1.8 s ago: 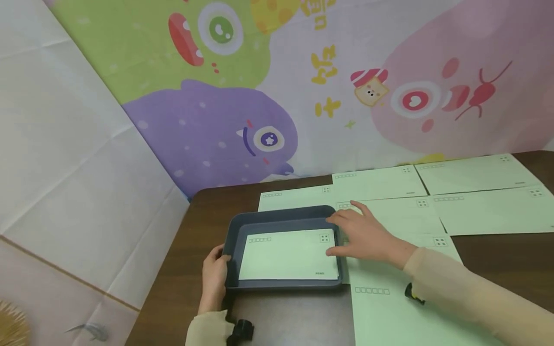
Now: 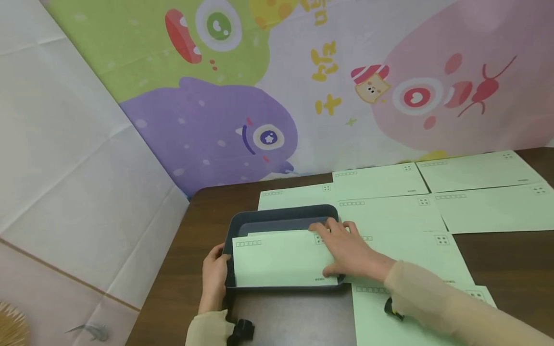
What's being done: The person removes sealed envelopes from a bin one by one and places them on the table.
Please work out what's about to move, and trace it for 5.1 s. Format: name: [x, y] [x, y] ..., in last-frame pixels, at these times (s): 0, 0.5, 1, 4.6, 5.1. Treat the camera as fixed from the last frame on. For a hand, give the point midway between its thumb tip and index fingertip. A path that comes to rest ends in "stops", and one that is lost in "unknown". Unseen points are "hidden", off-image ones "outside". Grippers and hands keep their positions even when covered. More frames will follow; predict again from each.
light green envelope: [285, 259] [279, 265] [277, 259] [511, 254] [511, 254]

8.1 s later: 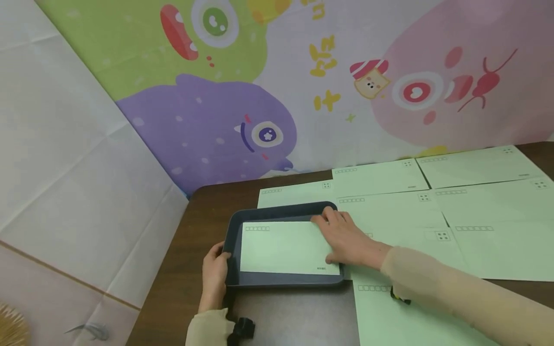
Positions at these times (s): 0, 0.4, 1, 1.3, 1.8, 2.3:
right hand: [313, 235] [311, 232] [318, 225] [321, 222] [328, 217] unknown

